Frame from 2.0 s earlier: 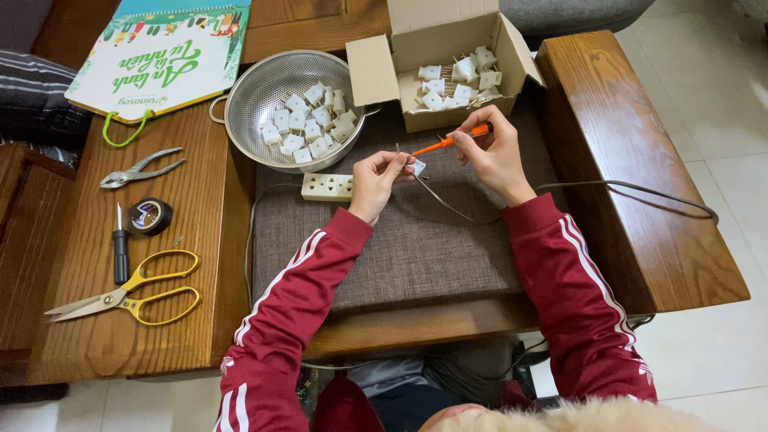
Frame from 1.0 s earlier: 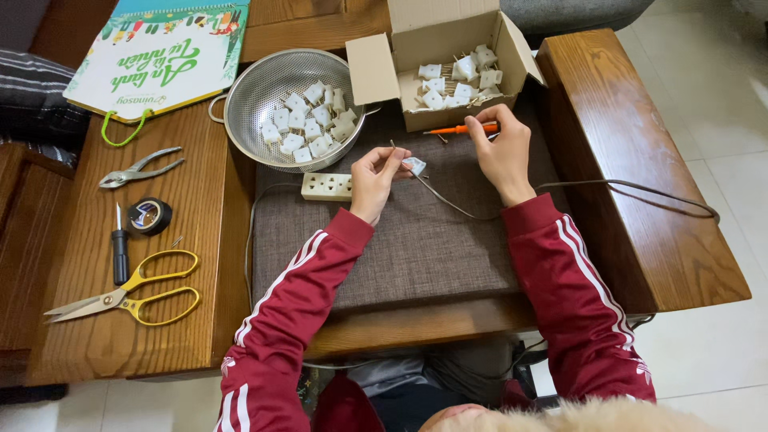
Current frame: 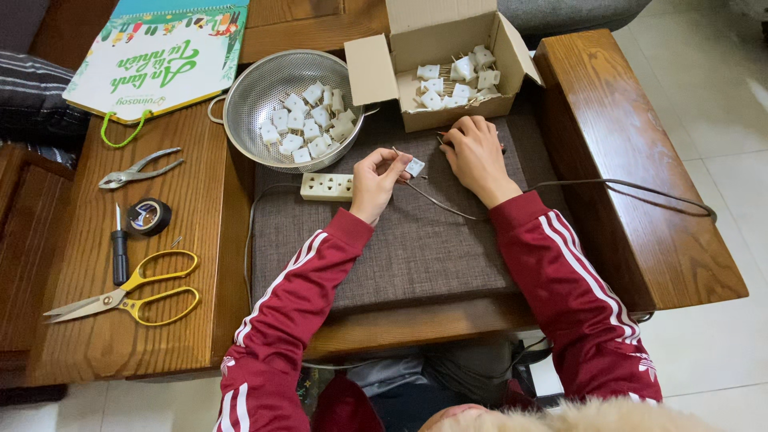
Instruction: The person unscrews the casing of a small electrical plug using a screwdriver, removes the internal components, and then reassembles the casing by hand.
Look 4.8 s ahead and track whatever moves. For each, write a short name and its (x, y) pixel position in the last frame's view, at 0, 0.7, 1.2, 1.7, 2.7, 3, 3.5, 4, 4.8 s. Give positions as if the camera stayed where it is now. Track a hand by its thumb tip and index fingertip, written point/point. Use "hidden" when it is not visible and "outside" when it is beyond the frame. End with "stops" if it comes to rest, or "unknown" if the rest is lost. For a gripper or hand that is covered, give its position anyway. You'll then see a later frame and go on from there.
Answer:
small brass plug pin: (440, 139) (426, 142) (417, 158) (438, 134) (431, 160) (431, 160) (433, 159) (433, 159) hidden
left hand: (408, 155)/(405, 156) (404, 152)/(405, 152) (411, 158)/(410, 153) (406, 156)/(407, 150) (415, 180)/(413, 175) (415, 178)/(413, 176) (410, 171)/(418, 167) (414, 174)/(419, 166) (410, 158)/(410, 153)
right hand: (443, 148)/(448, 141) (434, 144)/(433, 140) (422, 161)/(420, 156) (444, 135)/(443, 129) (437, 166)/(439, 159) (441, 161)/(441, 157) (471, 123)/(463, 117) (502, 107)/(497, 102) (419, 164)/(415, 156)

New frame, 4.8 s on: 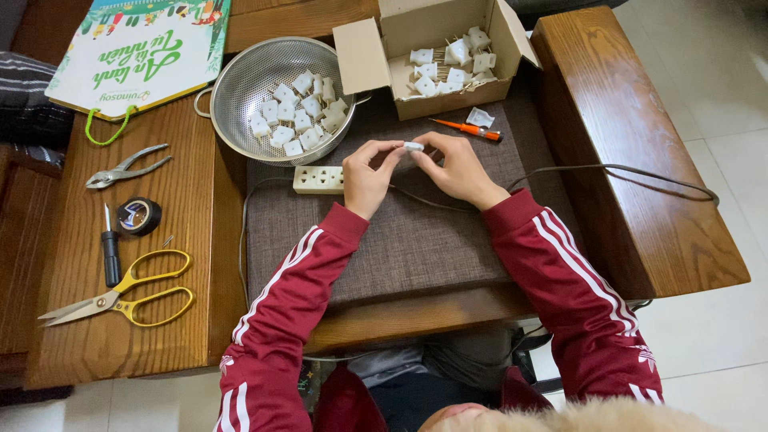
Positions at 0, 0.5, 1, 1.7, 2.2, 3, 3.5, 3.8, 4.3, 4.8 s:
white plug body half: (413, 146) (414, 145) (414, 144) (412, 155) (411, 157) (409, 154) (408, 154) (401, 154) (403, 165) (401, 167)
white plug cover half: (480, 118) (480, 118) (480, 118) (480, 118) (480, 118) (480, 118) (480, 118) (480, 118) (470, 117) (420, 135)
right hand: (413, 154)/(408, 145) (417, 150)/(408, 140) (419, 149)/(412, 136) (417, 157)/(406, 145) (417, 156)/(407, 140) (419, 147)/(408, 131) (416, 155)/(410, 138) (420, 153)/(416, 136) (480, 125)/(477, 115) (430, 135)/(424, 120)

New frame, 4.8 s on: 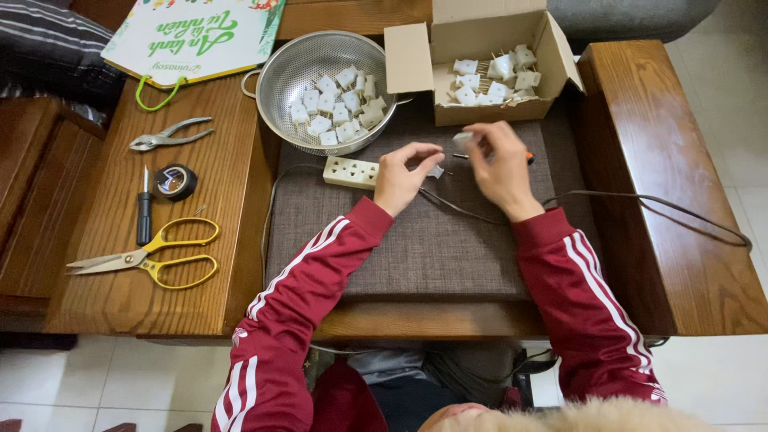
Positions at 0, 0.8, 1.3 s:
white plug cover half: (462, 142) (449, 157) (448, 157)
right hand: (468, 144)/(465, 128) (450, 163)/(445, 145) (448, 164)/(444, 146)

